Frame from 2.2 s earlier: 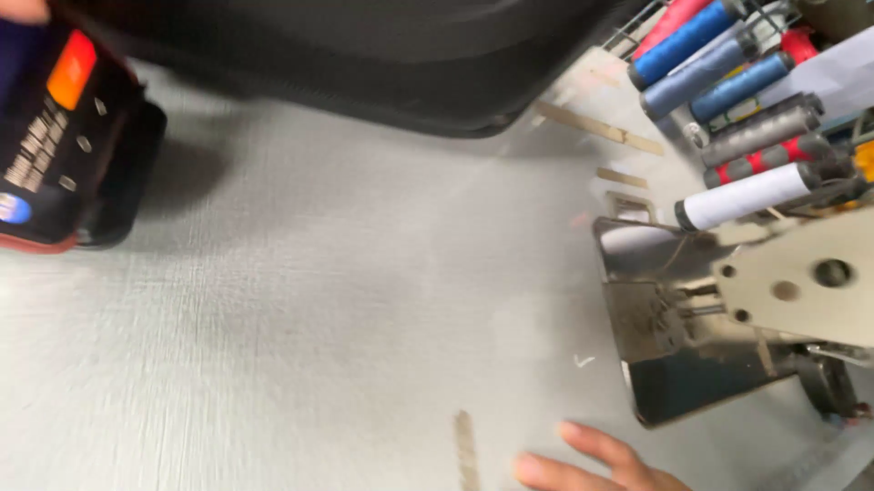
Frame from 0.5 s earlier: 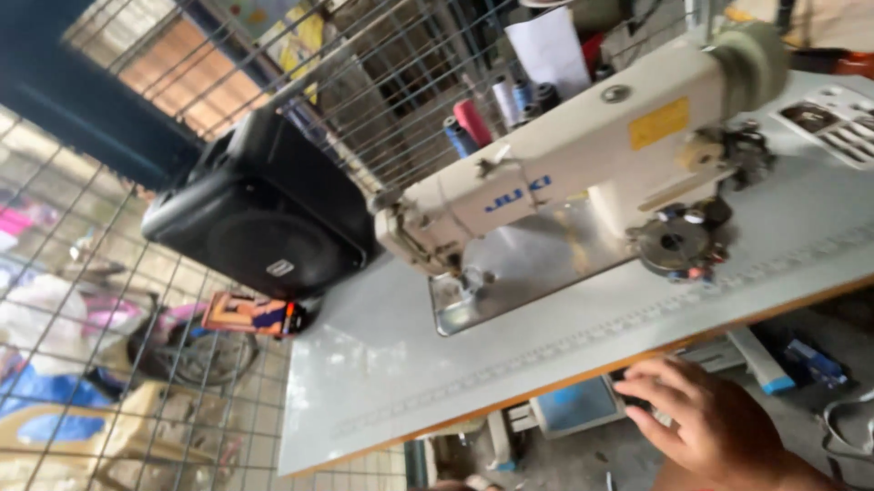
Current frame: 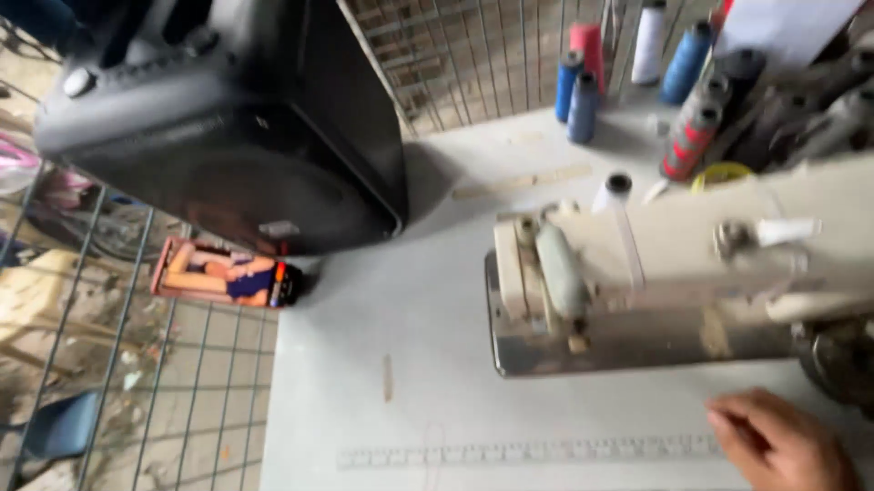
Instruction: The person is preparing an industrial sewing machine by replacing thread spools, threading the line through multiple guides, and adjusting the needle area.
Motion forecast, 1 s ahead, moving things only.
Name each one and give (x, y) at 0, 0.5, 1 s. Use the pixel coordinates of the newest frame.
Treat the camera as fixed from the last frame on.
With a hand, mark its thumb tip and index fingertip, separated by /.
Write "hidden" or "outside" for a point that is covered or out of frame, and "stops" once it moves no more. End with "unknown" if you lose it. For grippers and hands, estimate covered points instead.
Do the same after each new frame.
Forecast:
right hand: (719, 419)/(716, 410) (731, 408)/(726, 394) (720, 451)/(717, 447)

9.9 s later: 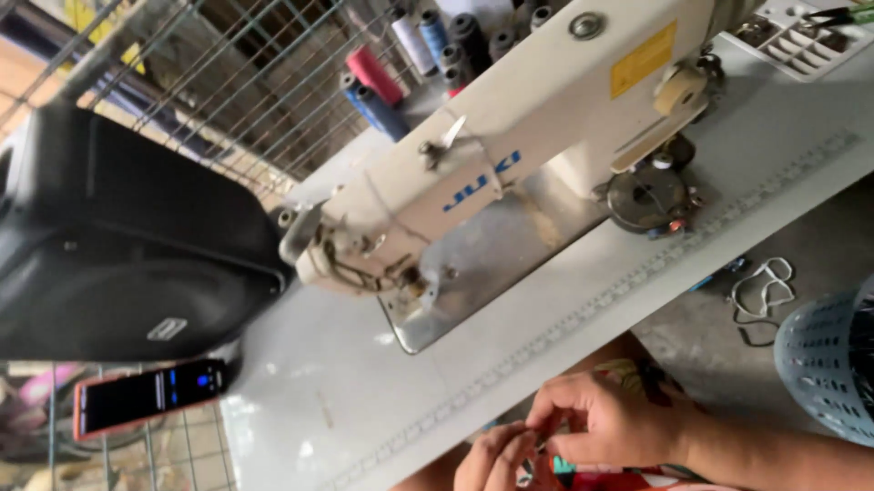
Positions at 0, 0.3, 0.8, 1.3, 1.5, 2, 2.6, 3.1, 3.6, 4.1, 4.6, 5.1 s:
metal bobbin case: (537, 446) (528, 412) (457, 413) (456, 350) (477, 319) (485, 318) stops
small metal bobbin: hidden (556, 373) (658, 175) stops
left hand: (538, 438)/(536, 432) (540, 409)/(526, 398) (464, 414)/(455, 401) (459, 356)/(455, 341) (486, 332)/(469, 309) (417, 314)/(411, 310) (465, 413)/(471, 406) (441, 432)/(444, 430) (449, 418)/(449, 411) (451, 415)/(452, 409) stops
right hand: (545, 441)/(533, 431) (565, 374)/(549, 365) (672, 188)/(665, 168) (580, 321)/(571, 297) (543, 345)/(530, 318) (543, 331)/(534, 308) (545, 333)/(537, 319) (558, 324)/(552, 316) (562, 328)/(556, 324) (562, 334)/(558, 329) (564, 334)/(561, 334) (567, 337)/(564, 337)

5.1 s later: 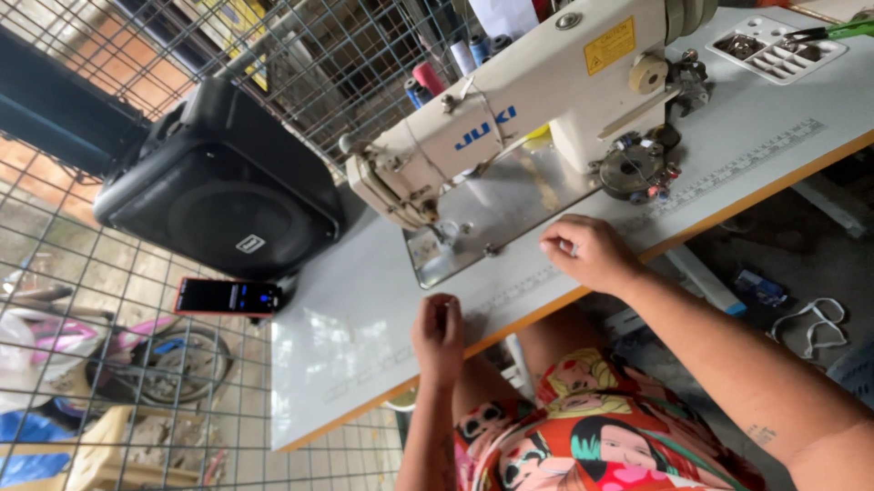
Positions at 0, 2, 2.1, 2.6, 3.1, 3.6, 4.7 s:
smartphone in red case: (228, 297) (228, 297) (228, 297) (223, 312) (308, 276) (308, 276) (232, 309)
left hand: (452, 304)/(453, 300) (311, 316)/(281, 321) (271, 323)/(237, 343) (200, 324)/(204, 312) (255, 294)/(285, 276) (252, 293)/(285, 278) (245, 315)/(224, 323)
right hand: (547, 244)/(544, 243) (562, 311)/(543, 276) (514, 329)/(497, 315) (327, 312)/(322, 295) (312, 318)/(310, 286) (312, 309)/(317, 283) (348, 355)/(328, 312)

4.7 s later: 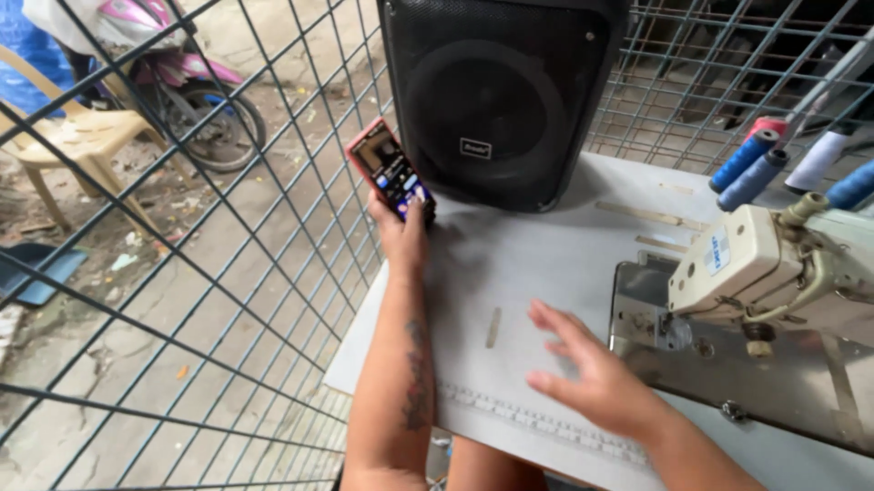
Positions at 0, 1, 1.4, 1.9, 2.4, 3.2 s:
left hand: (415, 200)/(379, 184) (385, 250)/(386, 255) outside/(728, 474) (675, 427)/(648, 373) (643, 372)/(640, 385) (658, 411)/(650, 431)
right hand: (532, 378)/(534, 302) (647, 475)/(663, 420) outside outside outside outside

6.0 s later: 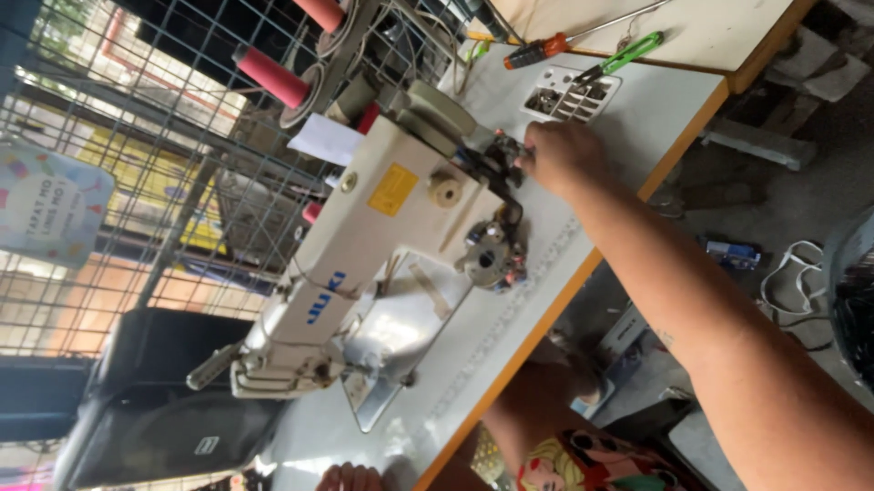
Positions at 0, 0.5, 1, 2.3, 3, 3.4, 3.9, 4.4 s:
metal bobbin case: (408, 381) (408, 381) (408, 381) (408, 381) (408, 381) (408, 381) (409, 389) (396, 447)

